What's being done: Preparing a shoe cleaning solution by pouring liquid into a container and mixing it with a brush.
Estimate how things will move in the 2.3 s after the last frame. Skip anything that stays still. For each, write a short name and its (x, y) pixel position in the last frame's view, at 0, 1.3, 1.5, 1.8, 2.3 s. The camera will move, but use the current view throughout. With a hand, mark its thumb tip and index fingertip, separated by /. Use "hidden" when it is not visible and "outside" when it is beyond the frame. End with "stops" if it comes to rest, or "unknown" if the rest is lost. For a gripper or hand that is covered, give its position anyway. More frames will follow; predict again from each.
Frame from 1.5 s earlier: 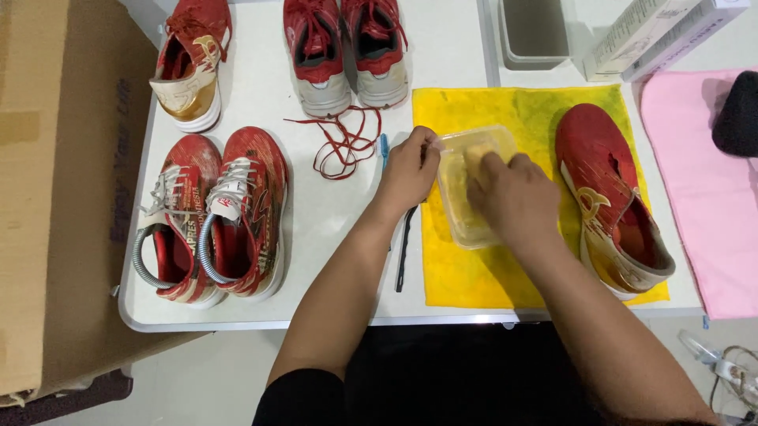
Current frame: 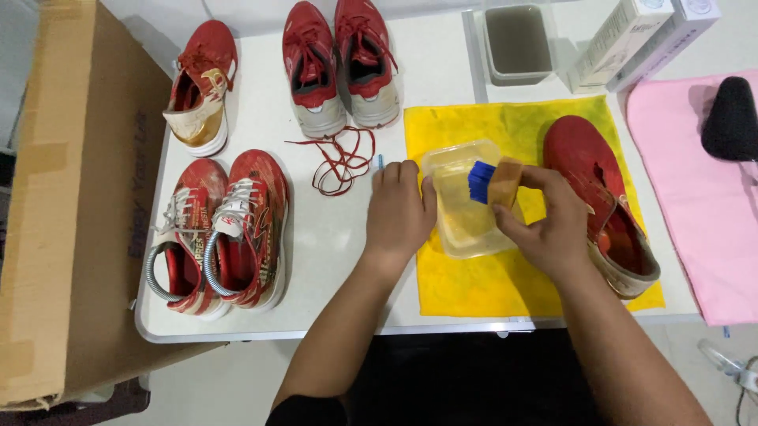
wooden brush with blue bristles: (495, 183) (700, 238) (713, 230) (701, 237) (679, 244)
shallow clear plastic container: (470, 199) (467, 179) (459, 156) (453, 116) (439, 59)
left hand: (428, 178)/(417, 173) (450, 236)/(446, 230) (444, 214)/(440, 206) (442, 173)/(438, 162) (423, 113)/(430, 101)
right hand: (493, 206)/(515, 170) (723, 258)/(699, 199) (740, 251)/(732, 186) (726, 258)/(709, 200) (701, 261)/(675, 214)

